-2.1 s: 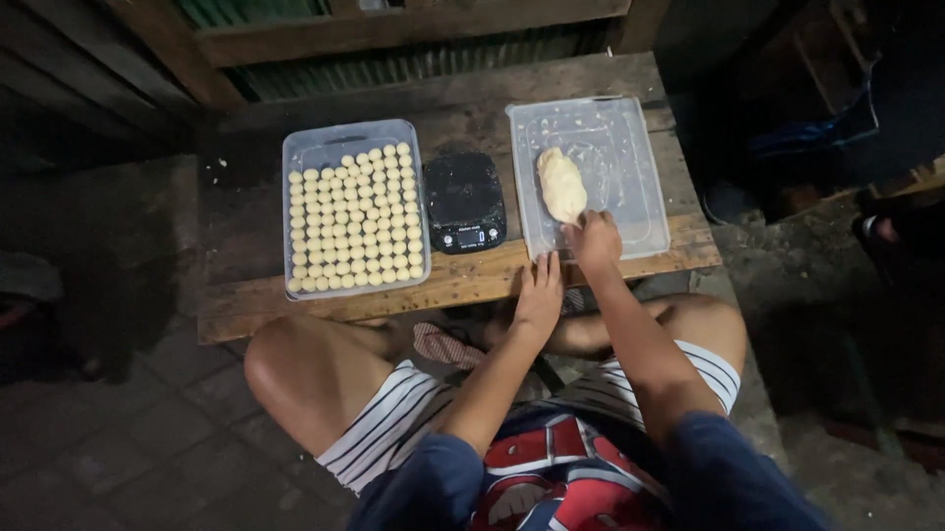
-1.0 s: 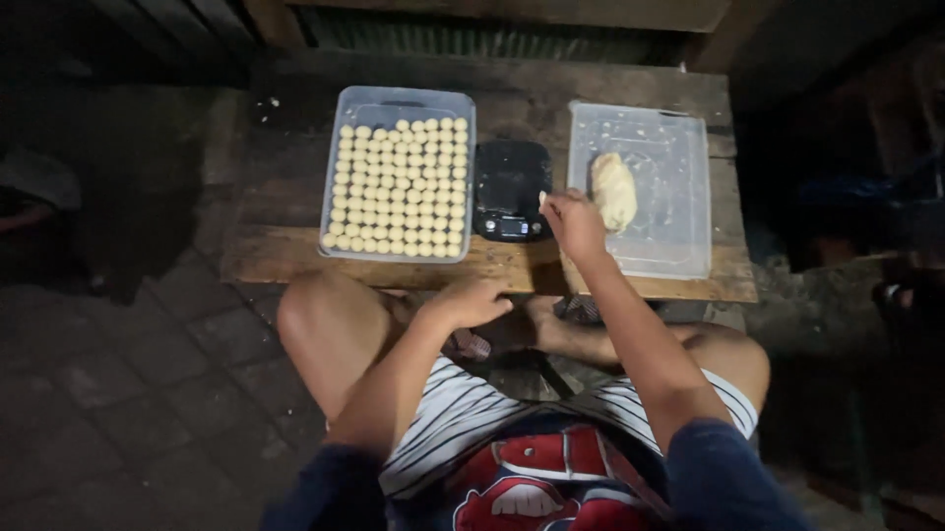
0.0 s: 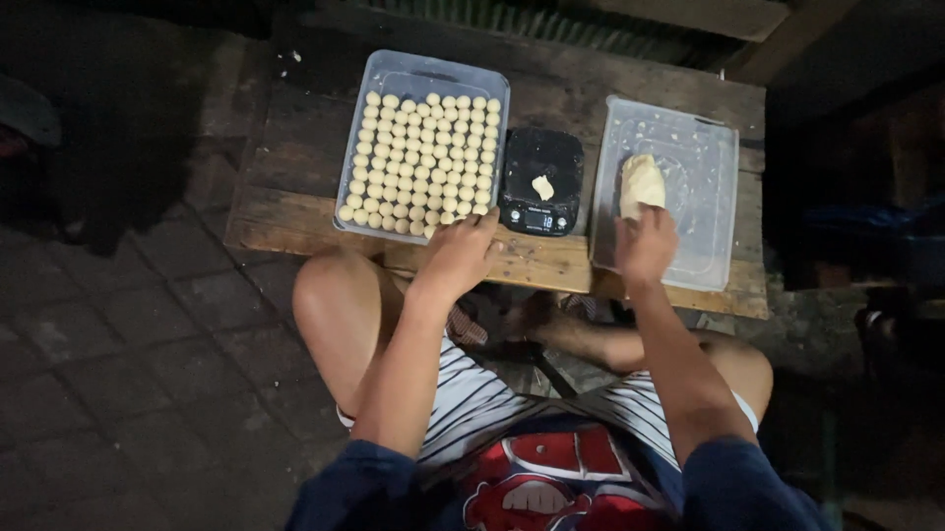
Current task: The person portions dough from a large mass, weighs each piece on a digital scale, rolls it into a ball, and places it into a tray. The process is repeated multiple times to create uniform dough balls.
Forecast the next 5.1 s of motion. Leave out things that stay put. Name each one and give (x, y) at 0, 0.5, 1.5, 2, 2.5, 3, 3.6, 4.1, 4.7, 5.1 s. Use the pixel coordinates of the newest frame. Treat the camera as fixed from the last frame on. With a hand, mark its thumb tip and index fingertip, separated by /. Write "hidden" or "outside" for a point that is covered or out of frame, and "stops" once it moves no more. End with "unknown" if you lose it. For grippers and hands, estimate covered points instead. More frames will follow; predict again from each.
small dough piece / ball: (542, 186) (542, 186) (539, 189) (561, 223) (590, 270) (561, 175) (547, 173) (547, 173) (547, 173) (533, 176)
left hand: (498, 246)/(495, 215) (505, 251)/(501, 221) (496, 246)/(494, 217) (555, 257)/(546, 264) (581, 261)/(586, 262) (557, 180)/(560, 173) (545, 255)/(543, 227) (514, 243)/(515, 217) (505, 251)/(501, 234) (504, 250)/(499, 236)
right hand: (620, 218)/(637, 213) (638, 235)/(649, 239) (541, 199)/(553, 184) (544, 262)/(548, 232) (596, 269)/(620, 260) (627, 265)/(646, 258) (647, 241)/(662, 248) (642, 217)/(662, 232) (566, 192)/(582, 181) (531, 188)/(545, 171)

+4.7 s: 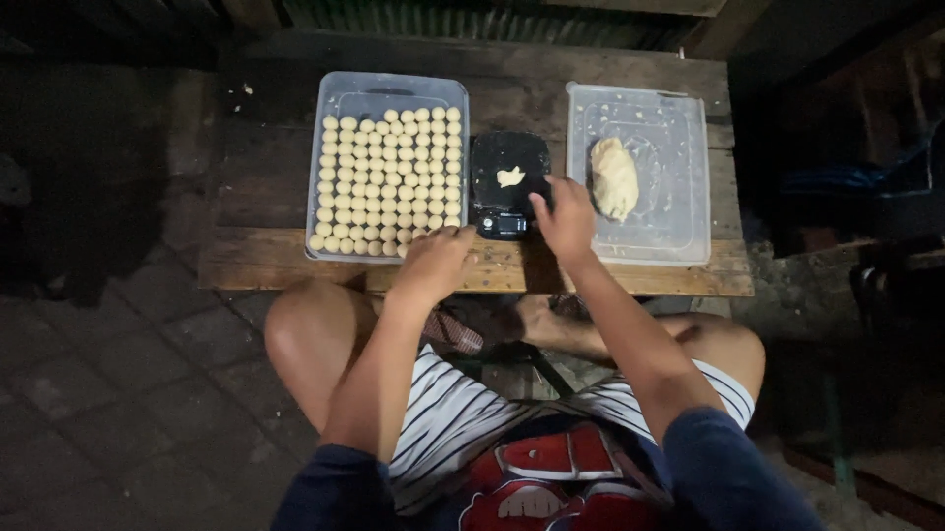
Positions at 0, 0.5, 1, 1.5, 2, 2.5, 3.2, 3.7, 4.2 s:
left hand: (475, 262)/(470, 244) (476, 261)/(470, 247) (497, 222)/(511, 248) (576, 348)/(616, 323) (582, 431)/(594, 372) (595, 449)/(625, 382) (547, 296)/(575, 251) (557, 272)/(563, 277) (573, 290)/(586, 273)
right hand: (533, 193)/(548, 181) (501, 191)/(513, 172) (497, 274)/(502, 243) outside/(612, 389) (639, 513)/(679, 438) outside/(618, 530) (559, 364)/(597, 261) (554, 351)/(581, 270) (562, 366)/(542, 311)

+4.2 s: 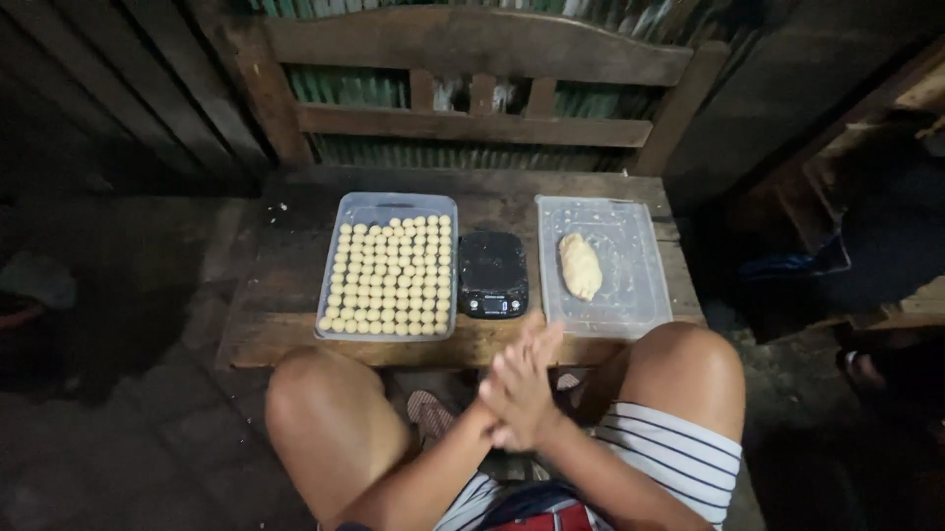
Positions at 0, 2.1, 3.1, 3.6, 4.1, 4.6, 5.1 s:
left hand: (549, 347)/(561, 335) (546, 360)/(551, 339) (510, 359)/(502, 353) (389, 246)/(390, 257) (386, 208)/(382, 210) (392, 213)/(390, 208) (452, 321)/(457, 299)
right hand: (535, 401)/(513, 349) (534, 387)/(538, 337) (512, 357)/(524, 357) (494, 351)/(511, 342) stops

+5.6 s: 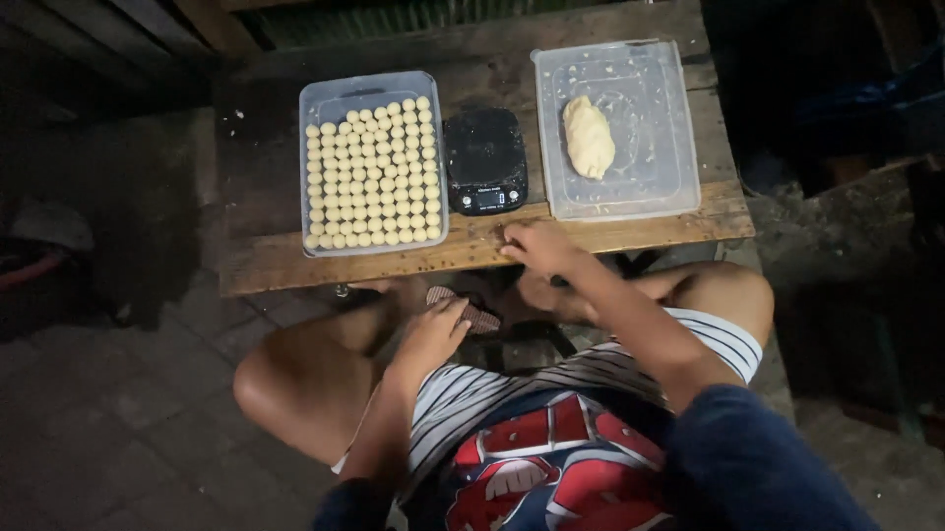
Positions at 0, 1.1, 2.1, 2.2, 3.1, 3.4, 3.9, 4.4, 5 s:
small dough piece / ball: hidden hidden (610, 174) (610, 172) (501, 161) (486, 161) (486, 161) (486, 161) (474, 170)
left hand: (470, 322)/(472, 299) (577, 242)/(584, 214) (580, 260)/(579, 226) (576, 293)/(576, 253) (497, 333)/(490, 314) (493, 324)/(487, 305) (502, 330)/(492, 307) (500, 331)/(491, 306) (479, 296)/(479, 290)
right hand: (503, 245)/(514, 238) (598, 185)/(605, 174) (596, 185)/(623, 168) (596, 178)/(622, 163) (501, 165)/(511, 155) (505, 147)/(515, 135) (599, 176)/(607, 169) (540, 175)/(542, 164) (470, 179)/(474, 177)

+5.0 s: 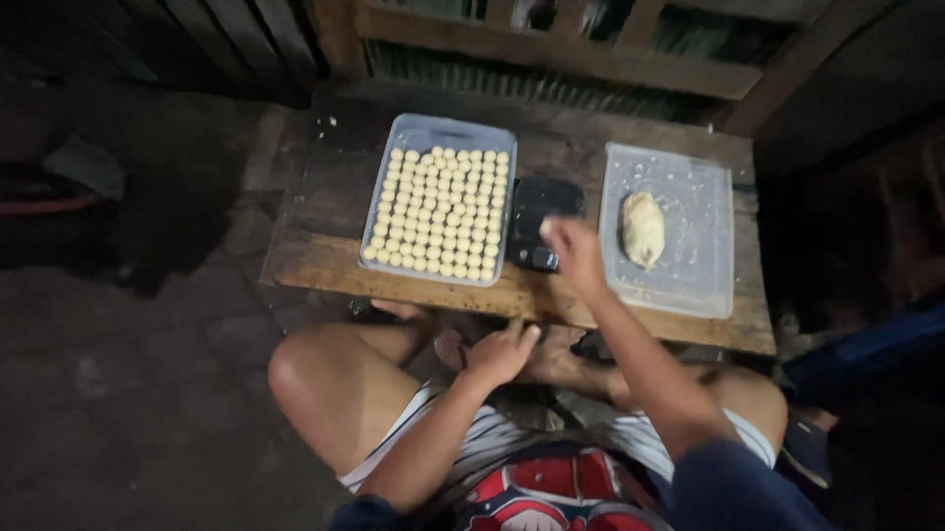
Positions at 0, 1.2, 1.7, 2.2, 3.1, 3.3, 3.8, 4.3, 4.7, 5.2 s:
small dough piece / ball: (548, 227) hidden hidden hidden hidden hidden hidden (507, 349) (423, 261) (402, 145)
left hand: (531, 342)/(526, 338) (653, 402)/(660, 352) (646, 386)/(666, 330) (598, 364)/(634, 302) (605, 368)/(623, 323) (631, 325)/(633, 353) (600, 376)/(594, 329) (498, 330)/(509, 331) (420, 242)/(423, 250) (411, 144)/(405, 145)
right hand: (543, 234)/(546, 233) (718, 447)/(735, 356) (627, 411)/(677, 332) (652, 528)/(667, 382) (633, 419)/(661, 337) (619, 404)/(654, 336) (591, 418)/(607, 350) (563, 291)/(568, 295) (543, 293)/(564, 299) (544, 285)/(560, 289)

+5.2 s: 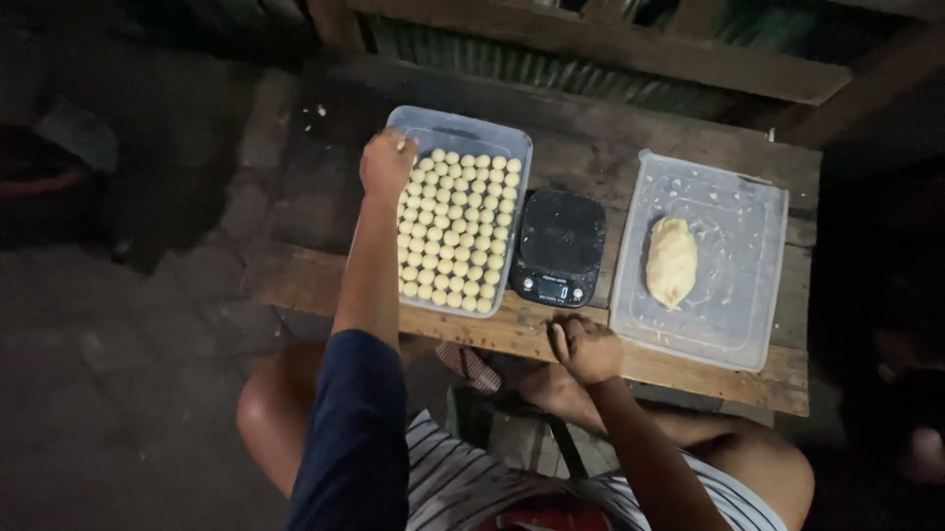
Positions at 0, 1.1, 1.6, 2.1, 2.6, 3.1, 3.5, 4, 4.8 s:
small dough piece / ball: (403, 145) (429, 159) stops
left hand: (413, 144)/(407, 143) (466, 378)/(450, 376) (484, 414)/(486, 401) (625, 401)/(650, 381) (625, 375)/(639, 350) (623, 370)/(629, 355) (626, 364)/(642, 344) (625, 371)/(641, 350) (514, 462)/(518, 420)
right hand: (550, 327)/(569, 332) (561, 332)/(577, 341) (626, 340)/(639, 341) (660, 301)/(685, 304) (665, 312)/(678, 310) (662, 297)/(675, 286) (660, 313)/(694, 309) (675, 315)/(676, 317) (667, 306)/(681, 312)

